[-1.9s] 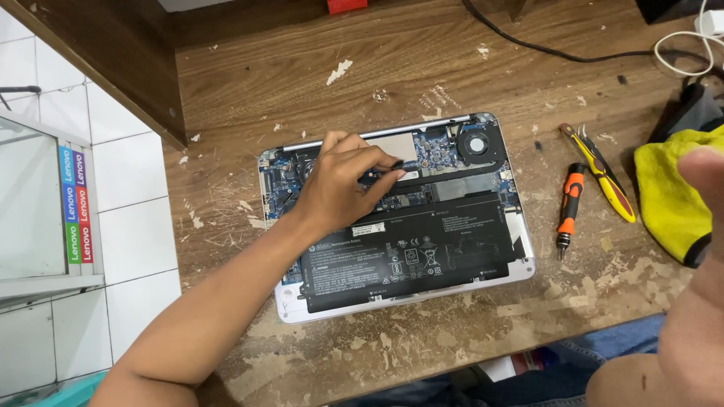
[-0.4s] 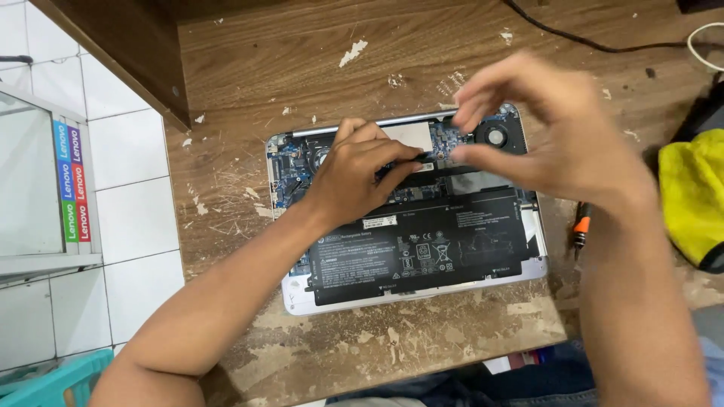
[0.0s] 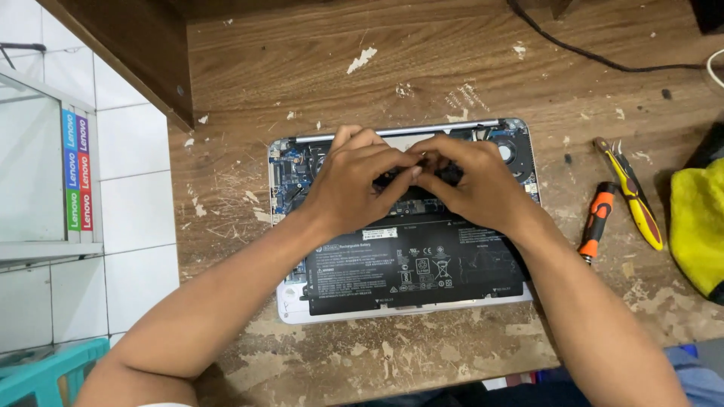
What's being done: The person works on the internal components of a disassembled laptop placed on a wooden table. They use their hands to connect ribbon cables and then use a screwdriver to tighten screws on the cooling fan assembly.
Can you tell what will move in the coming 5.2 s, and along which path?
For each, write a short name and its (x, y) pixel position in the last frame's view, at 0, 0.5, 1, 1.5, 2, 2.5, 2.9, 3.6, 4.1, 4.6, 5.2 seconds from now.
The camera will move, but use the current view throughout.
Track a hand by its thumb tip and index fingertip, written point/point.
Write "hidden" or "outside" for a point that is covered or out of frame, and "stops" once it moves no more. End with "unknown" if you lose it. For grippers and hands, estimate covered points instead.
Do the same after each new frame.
small black brush: (421, 165) (420, 164) (433, 177) (434, 191) (481, 156) (467, 160) (460, 180) (424, 204) (399, 205) (359, 216) (339, 221)
left hand: (416, 170)/(415, 170) (410, 167)/(411, 169) (406, 165)/(407, 160) (407, 165)/(409, 167) (413, 175)/(414, 177) (416, 180)/(417, 181) (416, 180)/(416, 180) (394, 181)/(394, 139) (386, 194)/(389, 146) (385, 184)/(390, 144) (395, 179)/(402, 152)
right hand: (414, 178)/(409, 157) (416, 182)/(411, 152) (432, 188)/(432, 179) (432, 199)/(434, 198) (467, 165)/(478, 162) (456, 172)/(468, 168) (455, 194)/(465, 192) (423, 212)/(429, 212) (397, 215)/(398, 211) (359, 220)/(364, 220) (334, 227)/(347, 223)

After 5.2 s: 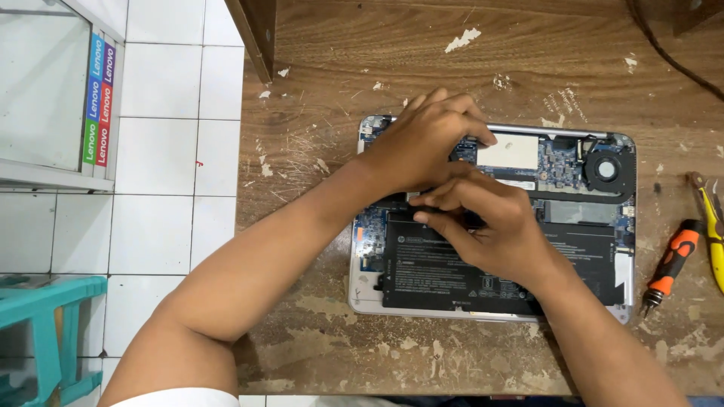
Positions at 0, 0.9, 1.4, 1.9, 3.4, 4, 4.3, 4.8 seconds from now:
open silver laptop: (494, 218) (494, 218) (494, 218) (494, 218) (494, 218) (494, 218) (525, 235) (508, 216)
small black brush: (423, 208) (393, 253) (394, 262) (392, 261) (397, 259) (411, 260) (417, 261) (428, 258)
left hand: (471, 174)/(485, 146) (490, 182)/(494, 149) (491, 181)/(494, 150) (492, 182)/(494, 151) (490, 181)/(492, 150) (495, 194)/(498, 172) (494, 185)/(506, 162) (474, 166)/(491, 134)
right hand: (414, 214)/(434, 212) (389, 261)/(400, 256) (389, 270)/(399, 267) (391, 269)/(401, 265) (395, 261)/(410, 267) (412, 259)/(416, 265) (414, 264)/(420, 264) (422, 257)/(426, 258)

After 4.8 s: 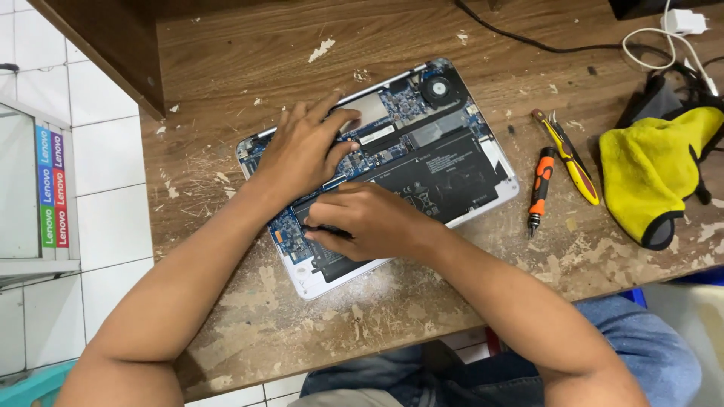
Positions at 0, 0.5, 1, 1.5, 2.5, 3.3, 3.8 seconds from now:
open silver laptop: (377, 177) (379, 181) (399, 203) (396, 196) (344, 174) (339, 170) (326, 147)
small black brush: (317, 228) (346, 200) (393, 157) (423, 135) (416, 140) (416, 118) (426, 137)
left hand: (353, 147)/(359, 118) (351, 161)/(340, 117) (371, 206)/(360, 152) (374, 199)/(394, 172) (298, 265)/(316, 179) (384, 263)/(319, 190) (397, 221)/(320, 187)
right hand: (313, 230)/(313, 228) (339, 205)/(340, 198) (394, 168)/(390, 155) (428, 148)/(432, 139) (417, 150)/(427, 143) (414, 127)/(424, 115) (417, 150)/(431, 147)

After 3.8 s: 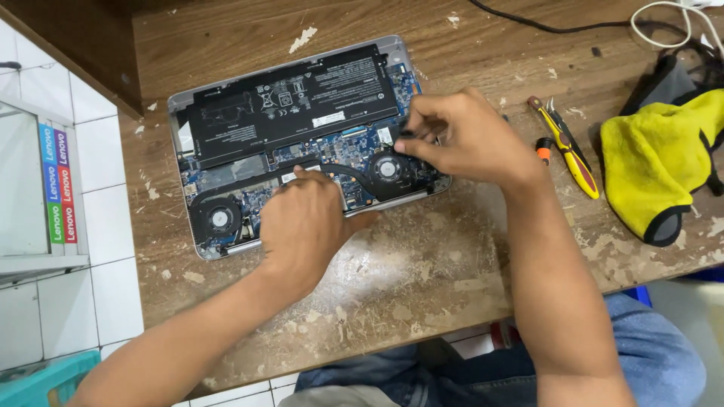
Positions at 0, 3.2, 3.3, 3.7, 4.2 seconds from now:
open silver laptop: (305, 147) (292, 137) stops
small black brush: (407, 136) (404, 168) (404, 166) (400, 176) (400, 170)
right hand: (398, 149)/(413, 146) (394, 183)/(407, 178) (396, 181)/(408, 177) (390, 188)/(403, 185) (391, 183)/(403, 181)

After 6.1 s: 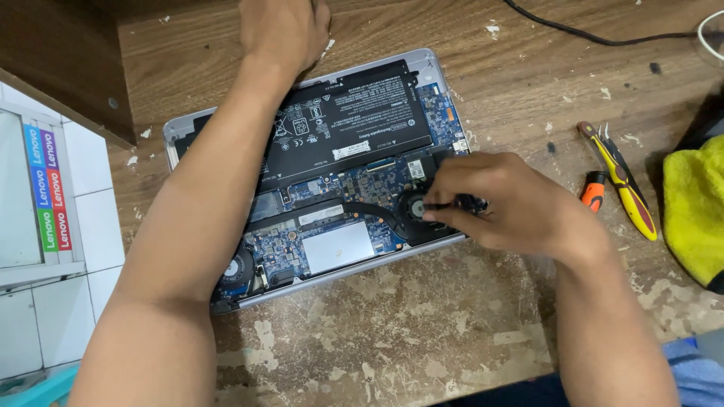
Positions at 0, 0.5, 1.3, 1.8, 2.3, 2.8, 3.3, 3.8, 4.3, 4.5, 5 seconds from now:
small black brush: (437, 207) (431, 214) (432, 223) (430, 224) (438, 202) (436, 203) (440, 221) (437, 204) (433, 213) stops
right hand: (427, 222)/(435, 218) (424, 230)/(432, 228) (425, 234)/(423, 229) (423, 235)/(429, 232) (429, 213)/(440, 212) (427, 217)/(450, 214) (436, 231)/(439, 231) (429, 216)/(432, 215) (427, 225)/(415, 219) (428, 227)/(416, 223) (426, 226)/(421, 224)

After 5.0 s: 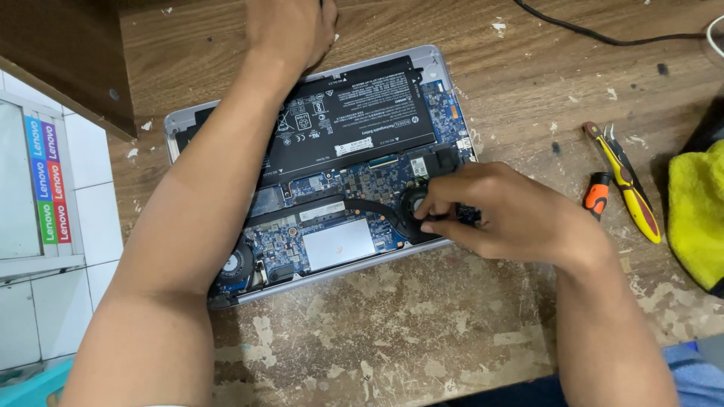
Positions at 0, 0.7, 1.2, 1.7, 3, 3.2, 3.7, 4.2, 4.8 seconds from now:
small black brush: (436, 218) (444, 201) (445, 208) (445, 210) (431, 177) (426, 179) (439, 169) (453, 196) (462, 195)
left hand: outside/(312, 18) (407, 78)/(400, 52) (403, 220)/(398, 166) (410, 241)/(397, 187) (401, 267)/(398, 183) (402, 267)/(400, 183) (402, 266)/(405, 193) (401, 278)/(405, 194) (411, 280)/(406, 193)
right hand: (429, 227)/(424, 225) (437, 209)/(449, 208) (437, 224)/(448, 221) (437, 222)/(461, 221) (419, 190)/(438, 188) (416, 188)/(436, 190) (427, 180)/(449, 180) (444, 207)/(471, 207) (449, 210)/(474, 207)

